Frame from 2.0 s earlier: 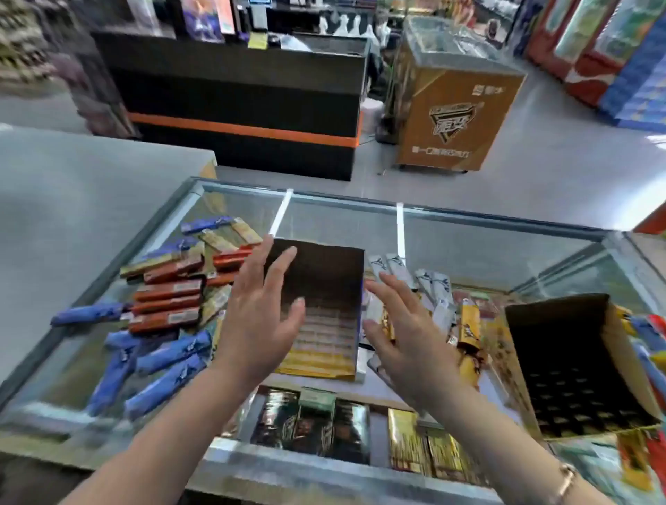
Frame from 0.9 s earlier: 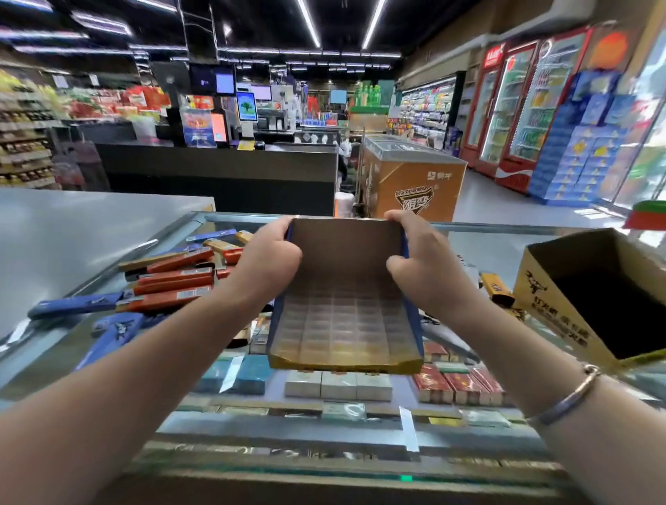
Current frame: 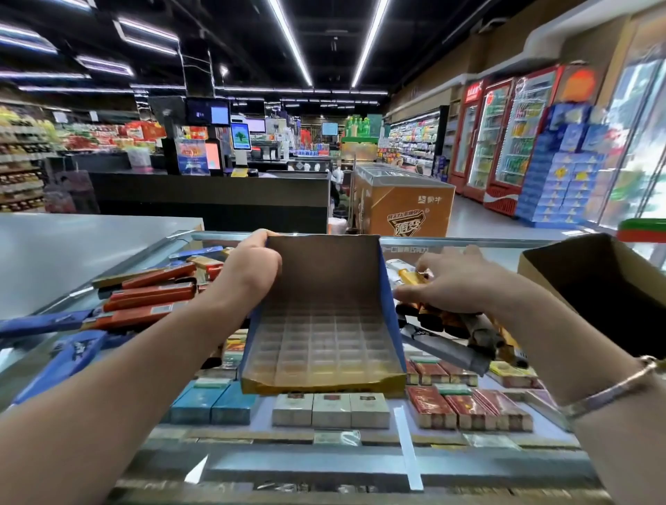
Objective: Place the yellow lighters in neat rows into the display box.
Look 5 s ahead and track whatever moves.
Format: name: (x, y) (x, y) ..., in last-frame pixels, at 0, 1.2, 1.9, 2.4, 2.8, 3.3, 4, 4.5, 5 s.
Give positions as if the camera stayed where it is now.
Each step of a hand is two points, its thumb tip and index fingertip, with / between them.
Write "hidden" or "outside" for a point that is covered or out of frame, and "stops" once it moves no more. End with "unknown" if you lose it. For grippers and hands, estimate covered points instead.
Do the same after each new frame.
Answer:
yellow lighter: hidden (378, 228) (332, 224) (335, 247) (331, 275) (329, 282) (370, 261) (368, 270) (369, 271)
yellow lighter: hidden (392, 256) (395, 239) (385, 249) (385, 249) (387, 250) (405, 243) stops
yellow lighter: hidden (435, 294) (431, 293) (423, 303) (425, 304) (423, 302) (431, 294) stops
gray lighter: hidden hidden (426, 231) (414, 245) (414, 245) (413, 245) (429, 239) (437, 233) (433, 238)
left hand: (269, 266)/(285, 247) (346, 254)/(339, 180) (349, 250)/(348, 220) (355, 255)/(350, 262) (366, 287)/(369, 249) (350, 263)/(362, 238) (378, 241)/(386, 224) (381, 246)/(386, 230) (376, 238)/(381, 231)
right hand: (389, 288)/(413, 270) (382, 273)/(375, 228) (386, 262)/(385, 210) (375, 270)/(369, 225) (374, 272)/(370, 227) (377, 269)/(373, 227) (393, 258)/(394, 221) (401, 253)/(401, 217) (397, 256)/(398, 221)

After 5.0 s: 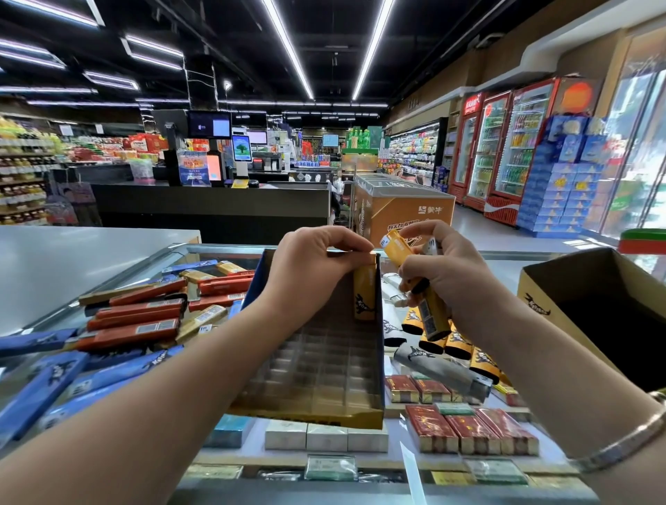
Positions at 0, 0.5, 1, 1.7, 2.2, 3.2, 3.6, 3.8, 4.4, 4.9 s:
yellow lighter: (364, 288) (359, 293) (363, 292) (359, 274) (359, 286) (363, 284) hidden hidden hidden hidden
yellow lighter: (403, 258) (403, 258) (402, 259) (401, 259) (401, 260) (352, 287) (360, 289) (360, 290) (359, 287) (361, 284)
yellow lighter: (431, 310) (432, 310) (431, 313) (431, 311) (431, 312) (436, 322) (433, 335) (432, 336) (405, 300) (380, 275)
gray lighter: (431, 254) (431, 253) (428, 254) (427, 253) (428, 254) (425, 269) (413, 279) (411, 279) (430, 281) (419, 270)
left hand: (371, 254)/(377, 247) (362, 262)/(367, 252) (373, 271)/(379, 256) (367, 259)/(377, 234) (357, 262)/(378, 253) (359, 274)/(371, 255) (363, 269)/(373, 252) (367, 271)/(381, 260) (382, 268)/(383, 238) (400, 291)/(399, 234)
right hand: (393, 273)/(394, 237) (394, 274)/(395, 237) (391, 276)/(392, 238) (391, 275)/(392, 239) (392, 276)/(391, 241) (387, 286)/(390, 259) (381, 303)/(373, 269) (376, 300)/(372, 271) (397, 265)/(402, 233) (405, 224)/(412, 217)

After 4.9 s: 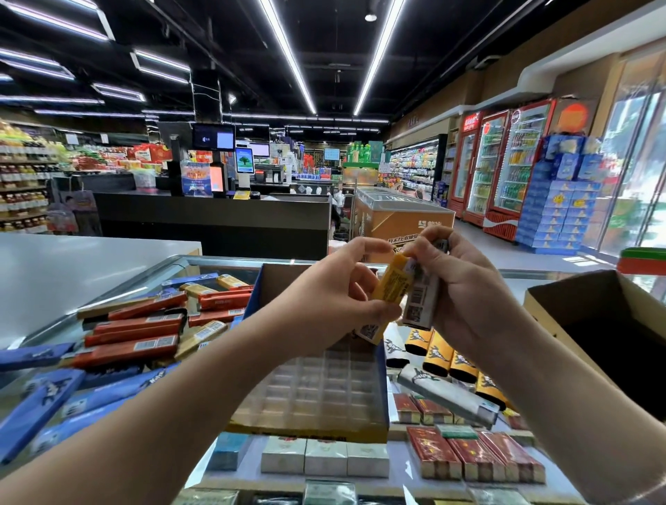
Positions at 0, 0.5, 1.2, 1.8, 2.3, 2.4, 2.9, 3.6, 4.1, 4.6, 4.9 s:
yellow lighter: (385, 297) (348, 307) (360, 313) (365, 313) (367, 319) stops
gray lighter: (424, 291) (432, 310) (431, 316) (434, 315) (424, 281) (426, 278) (376, 248) (341, 269) (347, 300) (346, 307) (342, 310)
left hand: (404, 312)/(403, 254) (359, 283)/(352, 262) (373, 299)/(366, 279) (363, 284)/(384, 265) (364, 268)/(379, 243) (366, 264)/(375, 248) (375, 280)/(384, 250) (352, 284)/(359, 245) (350, 282)/(354, 264) (340, 285)/(347, 272) (343, 288)/(349, 261)
right hand: (409, 244)/(416, 237) (412, 266)/(407, 265) (402, 273)/(398, 273) (405, 279)/(400, 271) (406, 288)/(404, 232) (406, 269)/(410, 230) (391, 240)/(387, 237) (376, 318)/(361, 267) (375, 317)/(361, 267) (375, 316)/(363, 268) (405, 287)/(408, 283)

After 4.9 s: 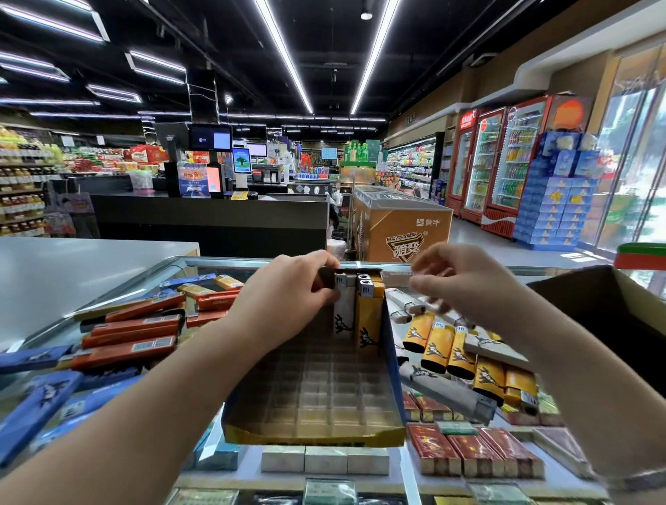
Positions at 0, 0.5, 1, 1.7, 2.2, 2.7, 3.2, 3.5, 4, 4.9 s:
gray lighter: (497, 351) (501, 353) (493, 338) (478, 313) (421, 305) (369, 282) (343, 303) (360, 281) (368, 288) (307, 294)
yellow lighter: hidden hidden hidden (471, 251) (480, 245) (463, 262) (413, 289) (420, 272) (421, 276) (420, 290)
yellow lighter: hidden hidden hidden (476, 283) (475, 280) (459, 293) (432, 330) (436, 319) (441, 322) (438, 328)
left hand: (341, 287)/(346, 260) (331, 281)/(336, 260) (334, 283)/(337, 258) (342, 275)/(338, 240) (424, 335)/(436, 298) (374, 283)/(377, 257) (345, 292)/(317, 277) (355, 269)/(329, 262) (386, 307)/(390, 267) (307, 286)/(323, 276)
right hand: (403, 286)/(406, 281) (429, 316)/(470, 322) (412, 350)/(417, 315) (442, 251)/(454, 212) (459, 232)/(461, 226) (428, 261)/(439, 237) (390, 311)/(381, 263) (387, 284)/(385, 240) (385, 282)/(385, 245) (382, 289)/(392, 260)

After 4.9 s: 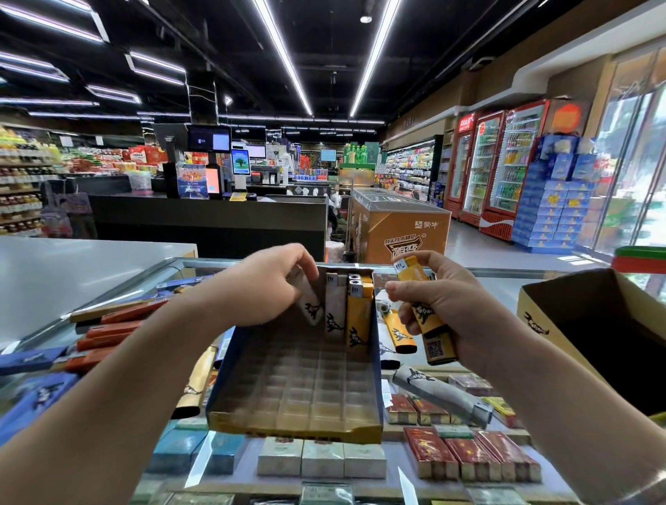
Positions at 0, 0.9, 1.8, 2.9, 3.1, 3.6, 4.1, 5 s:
gray lighter: (305, 296) (333, 306) (338, 310) (335, 319) stops
yellow lighter: (418, 293) (418, 296) (414, 302) (353, 309) (362, 315) (362, 317) (365, 325) (370, 320)
yellow lighter: (436, 331) (435, 333) (432, 337) (444, 351) (445, 349) (445, 352) (440, 347) (384, 273)
left hand: (305, 288)/(321, 278) (334, 287)/(354, 269) (342, 296)/(342, 276) (354, 285)/(365, 273) (362, 287)/(376, 276) (368, 285)/(377, 276) (365, 300)/(379, 289) (383, 304)/(379, 209)
right hand: (380, 291)/(390, 263) (379, 293)/(387, 262) (376, 294)/(375, 274) (373, 311)/(365, 278) (373, 311)/(365, 277) (375, 311)/(362, 279) (380, 315)/(370, 277) (380, 264)/(373, 238)

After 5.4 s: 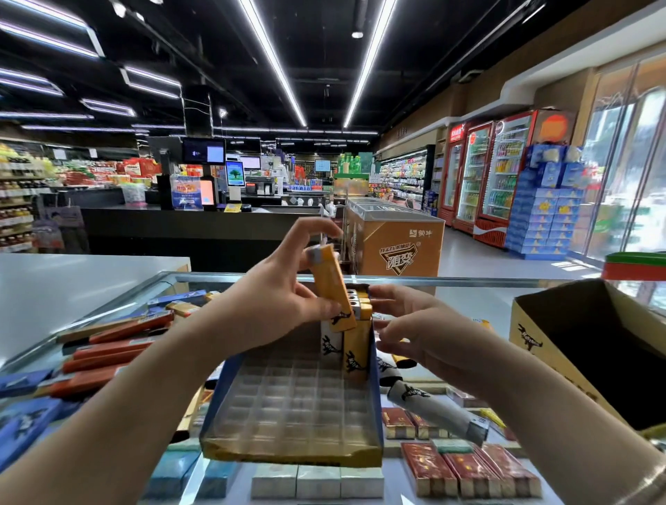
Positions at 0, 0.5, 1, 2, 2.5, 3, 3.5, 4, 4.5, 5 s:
cardboard display box with plastic grid: (298, 377) (298, 377) (298, 377) (298, 377) (294, 382) (294, 381) (312, 380) stops
yellow lighter: (331, 287) (347, 335) (353, 343) (358, 351) (359, 349) (359, 349) (359, 349) (359, 349) (359, 349) hidden
yellow lighter: (402, 350) (402, 350) (402, 350) (402, 350) (402, 350) (402, 326) (402, 304) (393, 311) (372, 294) (371, 353)
bunch of gray lighters: (438, 412) (438, 412) (438, 412) (440, 413) (422, 305) (404, 353) (436, 320) (430, 307) (434, 299) (412, 329)
left hand: (346, 310)/(350, 242) (362, 336)/(364, 299) (366, 335)/(356, 308) (364, 320)/(371, 305) (354, 322)/(347, 274) (355, 321)/(350, 275) (366, 316)/(352, 271) (385, 291)/(389, 269) (357, 276)/(361, 265) (386, 340)/(380, 315)
right hand: (380, 345)/(351, 300) (375, 336)/(353, 299) (372, 332)/(354, 296) (425, 436)/(427, 403) (404, 319)/(416, 314) (375, 362)/(386, 344) (406, 325)/(398, 308) (386, 321)/(370, 302) (387, 294)/(385, 275) (374, 315)/(377, 306)

